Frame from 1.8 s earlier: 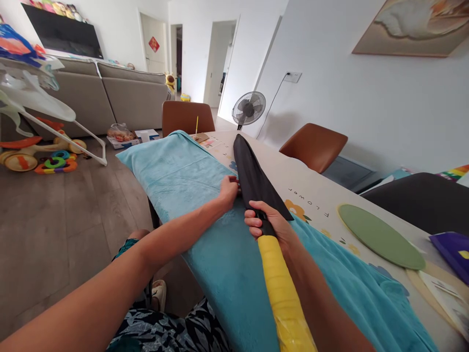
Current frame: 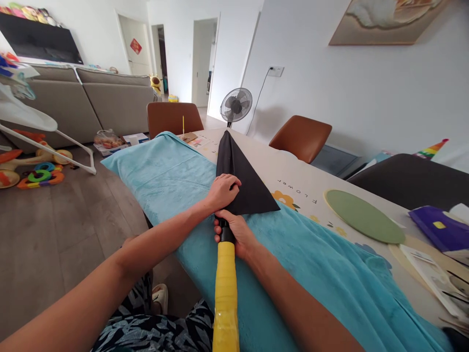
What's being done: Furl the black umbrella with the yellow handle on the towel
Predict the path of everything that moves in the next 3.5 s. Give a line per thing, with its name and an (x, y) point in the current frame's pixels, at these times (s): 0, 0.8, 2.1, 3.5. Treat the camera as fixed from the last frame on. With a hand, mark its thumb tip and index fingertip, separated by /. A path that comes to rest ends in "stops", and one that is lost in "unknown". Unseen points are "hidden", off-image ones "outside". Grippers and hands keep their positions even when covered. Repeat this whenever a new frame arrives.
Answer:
black umbrella with yellow handle: (232, 201) (232, 202) (232, 202) (228, 191)
left hand: (235, 186)/(242, 187) (231, 193)/(231, 195) (229, 190)/(233, 191) (260, 219)/(262, 211)

